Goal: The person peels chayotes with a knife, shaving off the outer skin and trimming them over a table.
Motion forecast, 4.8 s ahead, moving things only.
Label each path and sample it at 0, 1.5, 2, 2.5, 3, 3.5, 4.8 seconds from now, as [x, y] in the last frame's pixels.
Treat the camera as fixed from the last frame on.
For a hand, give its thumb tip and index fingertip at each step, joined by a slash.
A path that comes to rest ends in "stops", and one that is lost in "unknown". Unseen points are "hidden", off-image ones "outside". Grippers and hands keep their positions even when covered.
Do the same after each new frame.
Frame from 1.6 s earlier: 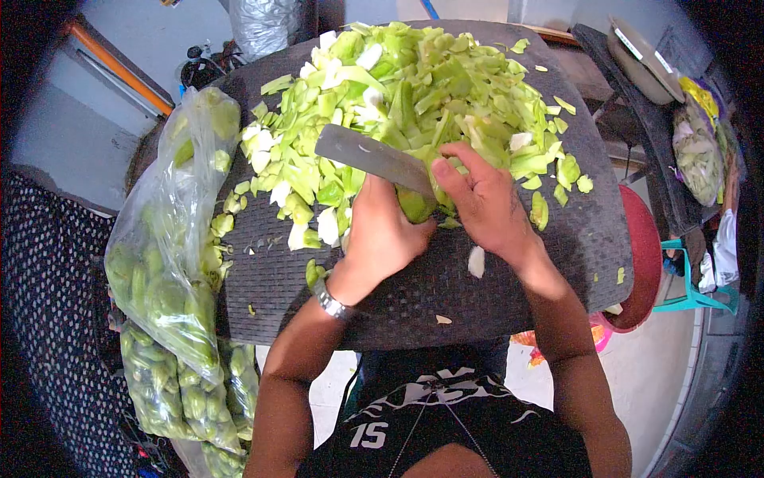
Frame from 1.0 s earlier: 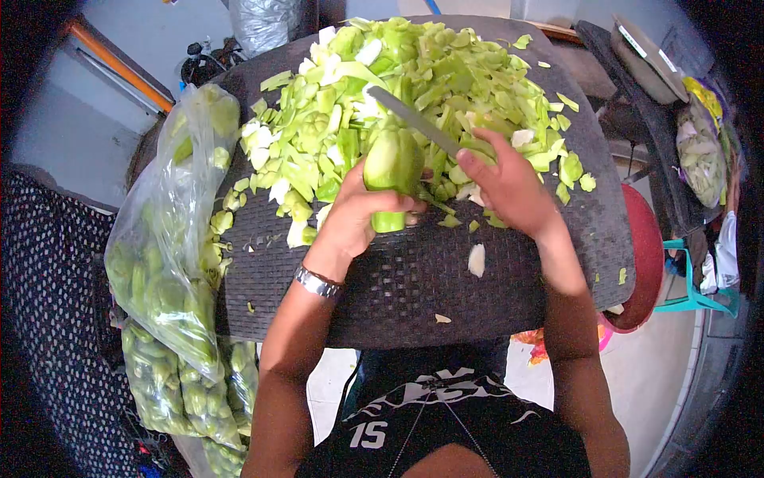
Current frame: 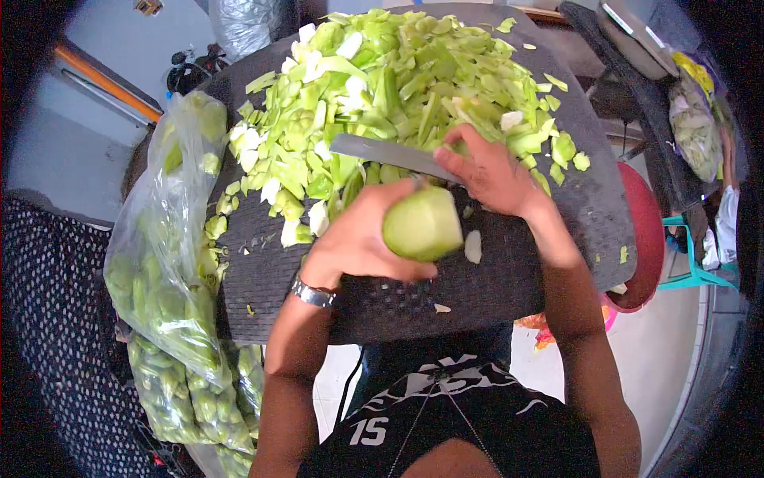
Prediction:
wide-bladed kitchen knife: [403, 158] [363, 225] [370, 196] [372, 208] [392, 171] [461, 94] [411, 114]
green chayote: [421, 223] [371, 168] [377, 162] [389, 171] [392, 197] [373, 168] [384, 179]
left hand: [432, 274]/[440, 205] [342, 152]/[374, 135] [348, 143]/[384, 138] [365, 148]/[406, 144] [363, 160]/[399, 153] [346, 136]/[386, 140] [356, 144]/[390, 144]
right hand: [437, 157]/[453, 145] [390, 252]/[424, 206] [398, 221]/[437, 188] [399, 231]/[433, 188] [419, 193]/[457, 167] [484, 120]/[513, 147] [450, 142]/[467, 144]

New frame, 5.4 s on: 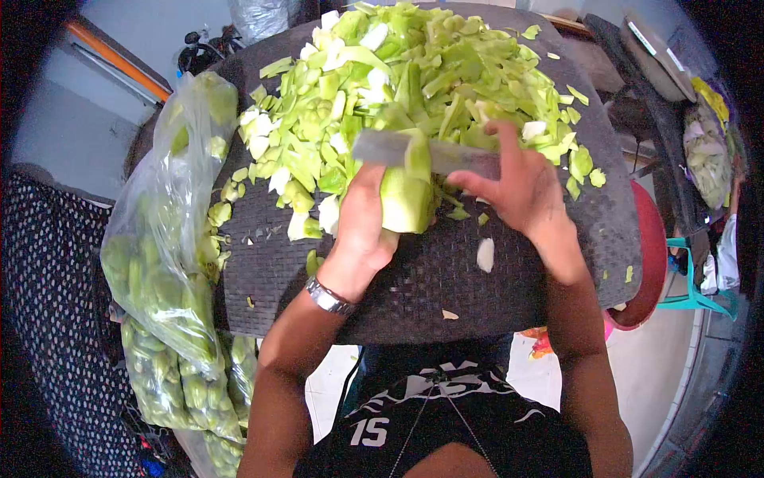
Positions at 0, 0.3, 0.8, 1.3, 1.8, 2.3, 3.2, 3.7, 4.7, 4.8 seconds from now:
wide-bladed kitchen knife: [430, 155] [458, 110] [374, 212] [428, 137] [382, 204] [456, 114] [483, 105] [374, 220] stops
green chayote: [407, 191] [392, 170] [393, 170] [408, 187] [400, 167] [419, 189] [409, 177] [390, 175] stops
left hand: [380, 147]/[409, 151] [370, 136]/[405, 139] [365, 142]/[400, 143] [380, 146]/[419, 150] [376, 148]/[413, 146] [397, 154]/[438, 158] [385, 144]/[427, 150] [358, 146]/[400, 154] [368, 144]/[399, 149] [367, 144]/[400, 151]
right hand: [457, 173]/[493, 128] [485, 140]/[487, 155] [405, 234]/[439, 167] [449, 169]/[486, 136] [410, 227]/[444, 175] [475, 145]/[510, 131] [506, 126]/[498, 158] [403, 244]/[435, 182] stops

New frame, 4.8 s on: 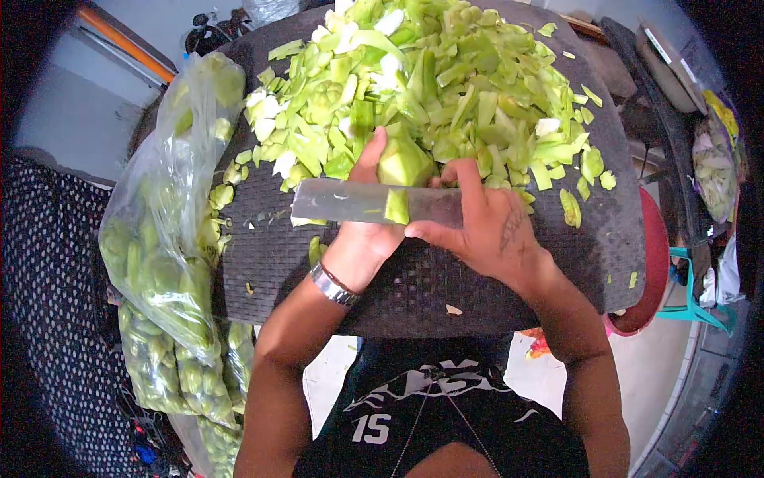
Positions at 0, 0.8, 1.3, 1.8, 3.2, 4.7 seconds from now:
wide-bladed kitchen knife: [382, 204] [450, 101] [384, 217] [484, 93] [443, 152] [390, 204]
green chayote: [403, 165] [409, 168] [412, 167] [415, 172] [419, 188] [419, 162]
left hand: [380, 129]/[413, 139] [377, 129]/[417, 135] [382, 136]/[420, 136] [391, 128]/[430, 134] [392, 139]/[428, 149] [390, 134]/[429, 136]
right hand: [413, 234]/[451, 175] [476, 152]/[506, 142] [420, 239]/[456, 179] [515, 128]/[535, 142] [471, 171]/[510, 135] [429, 231]/[464, 177]

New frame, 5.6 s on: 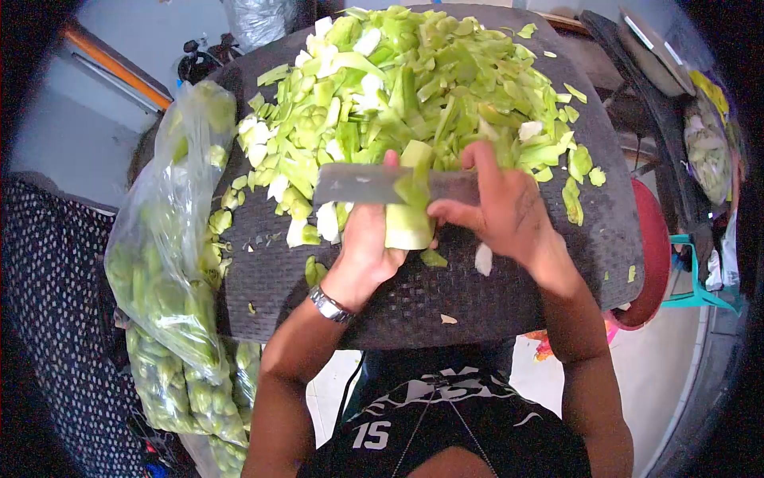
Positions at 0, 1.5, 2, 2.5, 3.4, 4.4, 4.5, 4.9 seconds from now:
wide-bladed kitchen knife: [401, 186] [371, 225] [391, 187] [371, 233] [419, 168] [409, 188] [451, 132] [399, 176]
green chayote: [409, 206] [389, 177] [409, 207] [398, 184] [410, 208] [403, 201] [404, 193] [388, 186]
left hand: [374, 161]/[416, 168] [355, 156]/[396, 160] [372, 162]/[409, 162] [374, 159]/[412, 156] [386, 169]/[430, 173] [373, 157]/[415, 160] [378, 154]/[424, 164] [358, 147]/[395, 148]
right hand: [432, 211]/[472, 160] [405, 251]/[443, 199] [428, 217]/[459, 171] [404, 257]/[439, 192] [448, 194]/[490, 143] [444, 202]/[477, 162] [476, 159]/[510, 140] [431, 206]/[462, 187]

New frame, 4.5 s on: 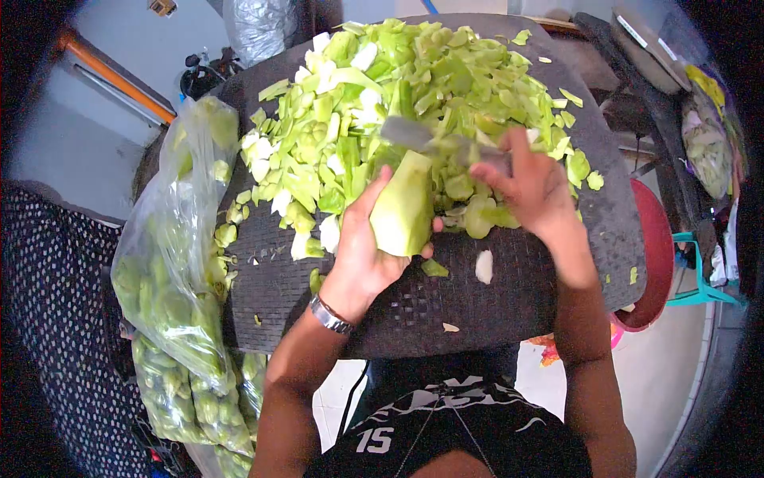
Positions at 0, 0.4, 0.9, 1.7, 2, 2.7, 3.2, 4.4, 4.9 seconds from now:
wide-bladed kitchen knife: [448, 145] [397, 190] [431, 185] [472, 115] [374, 243] [375, 244] [373, 236] [371, 245] [430, 140]
green chayote: [403, 206] [388, 200] [394, 212] [381, 187] [391, 191] [394, 197] stops
left hand: [377, 169]/[422, 177] [357, 162]/[394, 162] [365, 172]/[402, 165] [354, 156]/[392, 157] [365, 169]/[401, 167] [370, 177]/[401, 170] [367, 172]/[400, 163] [369, 167]/[397, 171] [368, 166]/[405, 172]
right hand: [473, 170]/[506, 149] [429, 218]/[460, 198] [459, 203]/[499, 150] [501, 146]/[526, 160] [407, 257]/[443, 206] [406, 258]/[441, 200] [406, 258]/[444, 200] [403, 266]/[436, 208] [463, 174]/[495, 169]

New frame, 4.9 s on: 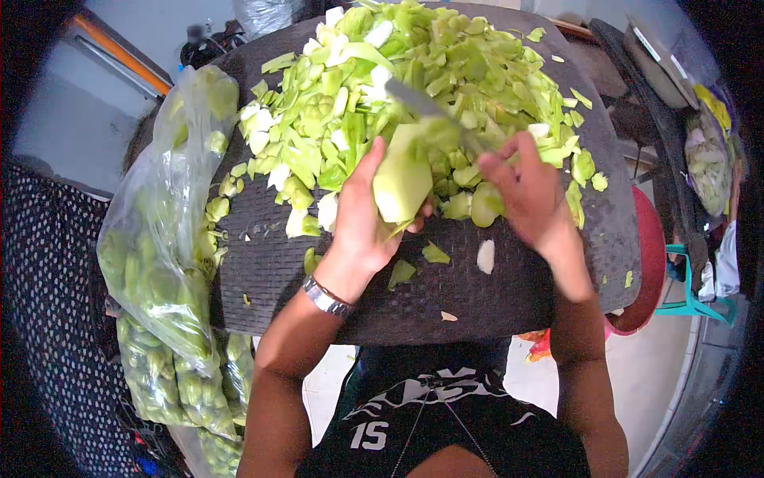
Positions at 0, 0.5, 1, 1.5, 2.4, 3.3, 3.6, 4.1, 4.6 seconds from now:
wide-bladed kitchen knife: [444, 122] [470, 129] [483, 111] [462, 268] [413, 301] [405, 317] [412, 292] [429, 303] [434, 278]
green chayote: [403, 177] [413, 186] [390, 173] [340, 231] [393, 293] [391, 316] [399, 296] [420, 293] [429, 278]
left hand: [379, 142]/[416, 152] [393, 145]/[435, 160] [369, 139]/[401, 136] [302, 210]/[338, 192] [346, 264]/[394, 254] [329, 291]/[396, 288] [338, 273]/[401, 262] [409, 315]/[435, 272] [431, 297]/[450, 241]
right hand: [478, 159]/[507, 158] [491, 153]/[533, 142] [503, 149]/[504, 170] [488, 308]/[487, 314] [428, 359]/[435, 341] [416, 361]/[429, 319] [431, 337]/[438, 330] [442, 320]/[460, 308] [473, 303]/[483, 298]

